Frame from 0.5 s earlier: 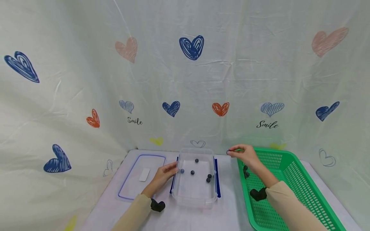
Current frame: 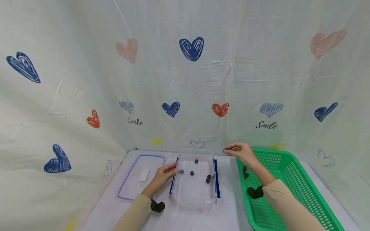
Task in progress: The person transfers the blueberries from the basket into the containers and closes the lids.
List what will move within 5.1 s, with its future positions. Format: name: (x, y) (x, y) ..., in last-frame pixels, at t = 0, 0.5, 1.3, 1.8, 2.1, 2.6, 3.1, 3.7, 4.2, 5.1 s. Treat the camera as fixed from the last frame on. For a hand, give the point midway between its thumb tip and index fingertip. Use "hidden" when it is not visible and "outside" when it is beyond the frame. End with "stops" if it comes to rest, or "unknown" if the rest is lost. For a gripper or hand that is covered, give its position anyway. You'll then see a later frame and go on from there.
blueberry: (224, 151) (216, 151) (207, 154) (204, 159) (203, 162) (208, 204) stops
right hand: (224, 151) (217, 151) (209, 156) (205, 160) (204, 164) (204, 164) (215, 156) (230, 152) (242, 157) (250, 169)

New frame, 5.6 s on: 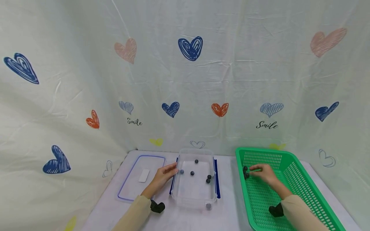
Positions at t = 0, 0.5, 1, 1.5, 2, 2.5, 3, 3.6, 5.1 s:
blueberry: (247, 175) (247, 175) (247, 174) (247, 173) (249, 171) (251, 165) (248, 159) (238, 155) (214, 157)
right hand: (250, 174) (250, 176) (248, 177) (249, 176) (251, 173) (251, 167) (248, 161) (240, 156) (214, 158)

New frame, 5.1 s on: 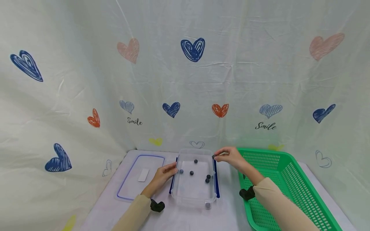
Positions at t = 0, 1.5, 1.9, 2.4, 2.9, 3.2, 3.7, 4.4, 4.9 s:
blueberry: (213, 157) (192, 168) stops
right hand: (213, 158) (221, 152) (232, 151) (243, 157) (246, 166) (246, 170) (246, 175) (245, 179) (244, 179)

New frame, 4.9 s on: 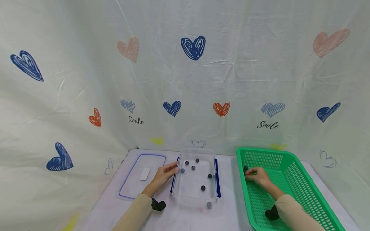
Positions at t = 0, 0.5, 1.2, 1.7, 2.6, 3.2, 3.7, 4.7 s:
blueberry: (246, 175) (246, 173) (248, 167) (251, 163) (243, 153) (228, 149) (217, 151) (203, 161)
right hand: (246, 178) (249, 175) (250, 169) (251, 165) (244, 154) (229, 151) (217, 152) (203, 163)

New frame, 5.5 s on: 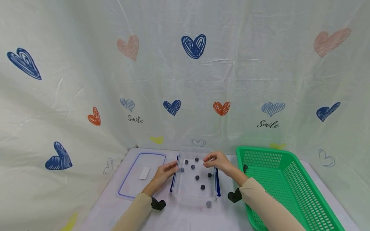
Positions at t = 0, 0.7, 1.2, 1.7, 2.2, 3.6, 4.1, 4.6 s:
right hand: (202, 165) (215, 152) (231, 148) (242, 151) (246, 158) (246, 170) stops

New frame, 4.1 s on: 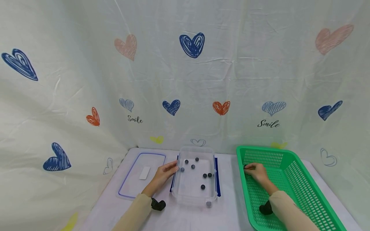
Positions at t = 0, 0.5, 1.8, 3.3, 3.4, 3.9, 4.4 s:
blueberry: (245, 167) (245, 167) (249, 163) (235, 154) (233, 153) (223, 153) (213, 156)
right hand: (245, 172) (245, 171) (249, 165) (235, 155) (233, 154) (223, 153) (213, 158)

